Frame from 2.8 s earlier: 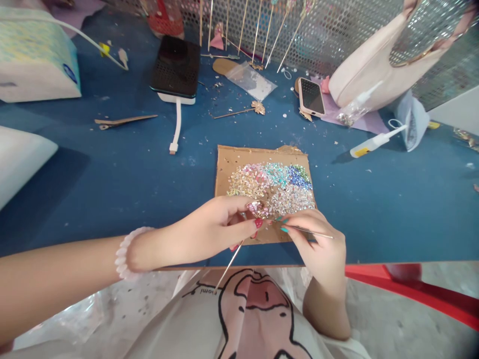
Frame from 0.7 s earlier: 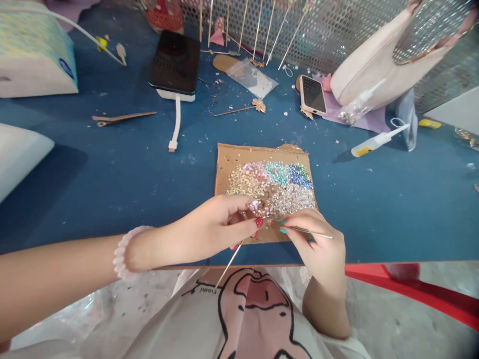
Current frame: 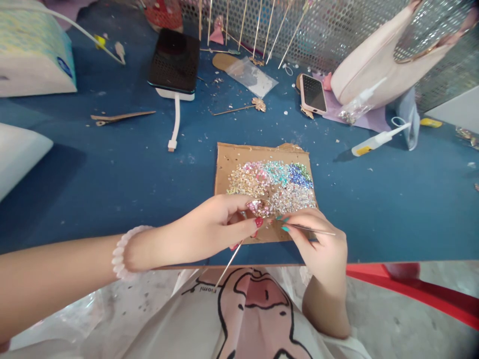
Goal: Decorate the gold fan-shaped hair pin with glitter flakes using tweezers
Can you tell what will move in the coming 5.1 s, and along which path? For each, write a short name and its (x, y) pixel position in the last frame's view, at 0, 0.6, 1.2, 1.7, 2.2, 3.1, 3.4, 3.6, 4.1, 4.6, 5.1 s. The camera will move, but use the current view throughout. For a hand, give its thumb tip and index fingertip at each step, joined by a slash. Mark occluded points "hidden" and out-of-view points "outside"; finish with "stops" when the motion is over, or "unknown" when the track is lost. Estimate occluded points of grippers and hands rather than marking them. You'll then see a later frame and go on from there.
gold fan-shaped hair pin with glitter: (257, 208) (257, 209) (260, 213) (262, 227) (261, 229) (261, 229) (261, 229) (261, 229) (262, 229) (265, 231) (265, 233)
metal tweezers: (305, 228) (305, 229) (326, 234) (319, 249) (314, 250) (312, 250) (311, 251) (311, 252) (320, 255) (319, 242) (321, 246)
left hand: (266, 223)/(261, 233) (267, 226)/(259, 234) (258, 228)/(252, 237) (257, 240)/(253, 252) (257, 242)/(256, 256) (258, 240)/(257, 255) (258, 242)/(258, 255) (257, 244)/(255, 256) (256, 243)/(250, 255) (258, 247)/(253, 255) (259, 250)/(252, 260)
right hand: (287, 223)/(285, 225) (287, 225)/(285, 227) (299, 227)/(304, 229) (282, 237)/(286, 236) (278, 238)/(281, 236) (277, 238)/(279, 237) (277, 239)/(280, 237) (276, 237)/(280, 239) (286, 240)/(294, 241) (295, 232)/(304, 236) (298, 234)/(307, 240)

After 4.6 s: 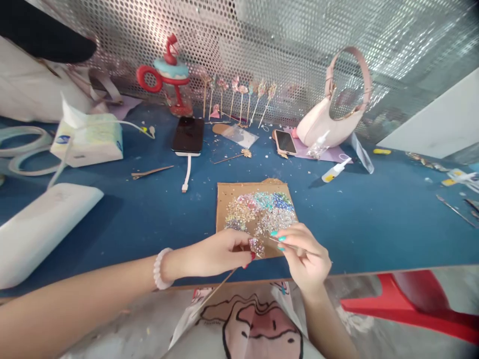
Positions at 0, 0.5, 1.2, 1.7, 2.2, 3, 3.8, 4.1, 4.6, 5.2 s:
gold fan-shaped hair pin with glitter: (256, 245) (256, 246) (259, 250) (258, 252) (256, 251) (257, 252) (257, 247) (255, 240) (248, 225) (239, 217)
metal tweezers: (294, 247) (296, 250) (274, 198) (271, 203) (269, 205) (270, 203) (273, 202) (274, 207) (270, 219) (268, 219)
left hand: (252, 259)/(249, 266) (253, 260)/(248, 269) (255, 263)/(257, 272) (253, 264)/(261, 272) (252, 261)/(262, 267) (256, 260)/(264, 266) (255, 255)/(261, 262) (256, 249)/(261, 255) (248, 233)/(252, 239) (243, 226)/(240, 233)
right hand: (279, 244)/(282, 243) (281, 245)/(283, 245) (269, 203)/(266, 204) (265, 206)/(263, 208) (264, 207)/(261, 210) (263, 206)/(260, 207) (264, 205)/(262, 209) (263, 210)/(262, 214) (261, 223)/(260, 226) (260, 224)/(259, 227)

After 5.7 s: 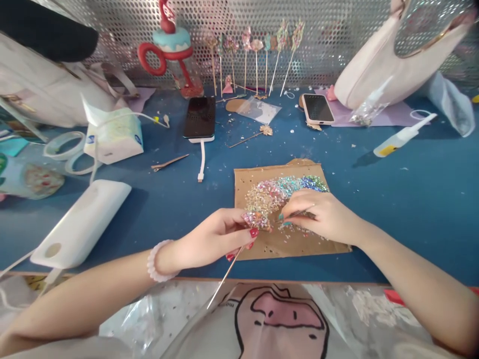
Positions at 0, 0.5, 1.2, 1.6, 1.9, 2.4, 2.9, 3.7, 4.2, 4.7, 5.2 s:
gold fan-shaped hair pin with glitter: (256, 220) (255, 220) (255, 219) (254, 219) (254, 218) (251, 212) stops
metal tweezers: (297, 212) (296, 213) (297, 212) (297, 211) (297, 210) (299, 204) (296, 211) (302, 195) (302, 188) stops
left hand: (259, 234)/(267, 237) (258, 234)/(259, 240) (257, 232)/(255, 237) (257, 232)/(252, 238) (257, 230)/(258, 237) (254, 222)/(255, 229) stops
right hand: (286, 219)/(285, 222) (284, 220)/(284, 221) (284, 216)/(283, 219) (286, 214)/(284, 217) (285, 212)/(284, 216) (287, 207)/(286, 211) (284, 216)/(284, 219) (288, 199)/(285, 200) (290, 190)/(285, 191) (289, 192)/(285, 194) (288, 188)/(284, 187)

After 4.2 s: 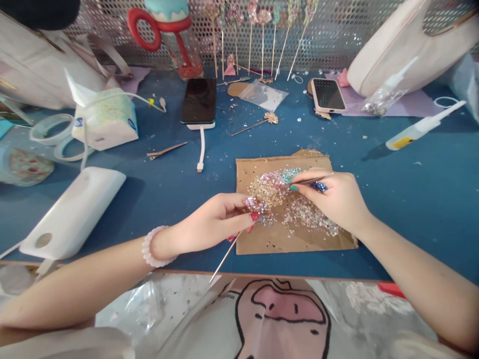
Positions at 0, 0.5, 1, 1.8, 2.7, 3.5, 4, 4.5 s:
metal tweezers: (309, 181) (309, 181) (310, 179) (304, 180) (309, 200) (304, 212) (303, 208) (302, 208)
right hand: (296, 183)/(290, 184) (294, 185)/(289, 187) (294, 180)/(289, 180) (291, 181)/(285, 181) (293, 196)/(288, 202) (293, 213)/(291, 218) (291, 211)/(287, 213) (290, 210)/(288, 214)

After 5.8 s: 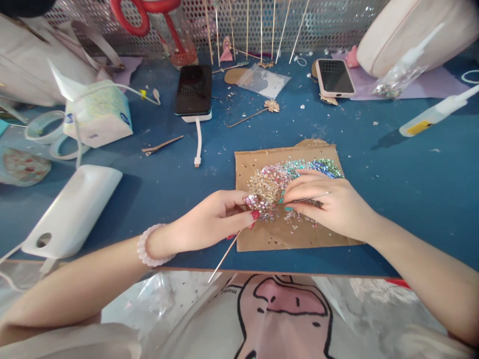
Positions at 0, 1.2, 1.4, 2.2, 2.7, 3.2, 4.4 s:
metal tweezers: (302, 199) (302, 201) (302, 201) (313, 173) (361, 148) (370, 144) (374, 150)
right hand: (287, 203)/(285, 208) (286, 206)/(285, 211) (286, 206)/(283, 211) (296, 177)/(289, 182) (334, 160)/(327, 144) (338, 163)/(339, 149) (332, 162)/(329, 157)

